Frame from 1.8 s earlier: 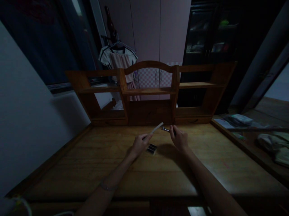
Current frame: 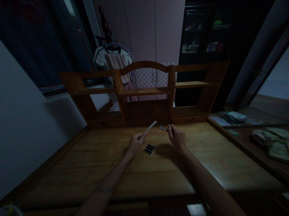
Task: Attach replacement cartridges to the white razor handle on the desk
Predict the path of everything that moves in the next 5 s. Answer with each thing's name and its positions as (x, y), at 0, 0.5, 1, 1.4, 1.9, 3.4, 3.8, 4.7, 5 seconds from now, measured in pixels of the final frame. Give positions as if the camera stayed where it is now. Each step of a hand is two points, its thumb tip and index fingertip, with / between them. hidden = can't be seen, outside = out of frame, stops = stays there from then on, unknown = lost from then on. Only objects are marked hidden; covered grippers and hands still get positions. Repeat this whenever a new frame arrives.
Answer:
right hand: (169, 127)/(170, 131) (169, 127)/(169, 131) (169, 128)/(169, 130) (169, 128)/(169, 130) (168, 128)/(168, 130) (168, 128)/(168, 131) (169, 127)/(169, 131) (162, 131)/(163, 134) (162, 130)/(159, 133)

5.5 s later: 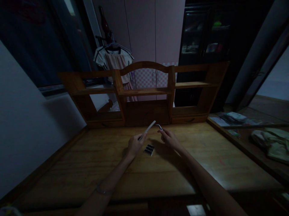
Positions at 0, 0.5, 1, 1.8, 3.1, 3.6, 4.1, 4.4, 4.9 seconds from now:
right hand: (161, 130)/(159, 133) (163, 131)/(163, 130) (163, 130)/(162, 127) (162, 132)/(162, 129) (163, 130)/(163, 127) stops

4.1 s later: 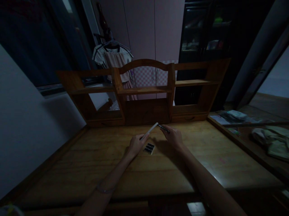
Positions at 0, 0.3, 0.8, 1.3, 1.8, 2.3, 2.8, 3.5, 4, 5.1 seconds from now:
right hand: (163, 129)/(163, 125) (163, 128)/(162, 125) (163, 128)/(163, 124) (162, 129)/(161, 125) (166, 124)/(164, 126) (163, 127)/(162, 129) (162, 127)/(161, 130) (163, 126)/(162, 129) (162, 127)/(160, 131) (162, 127)/(159, 132)

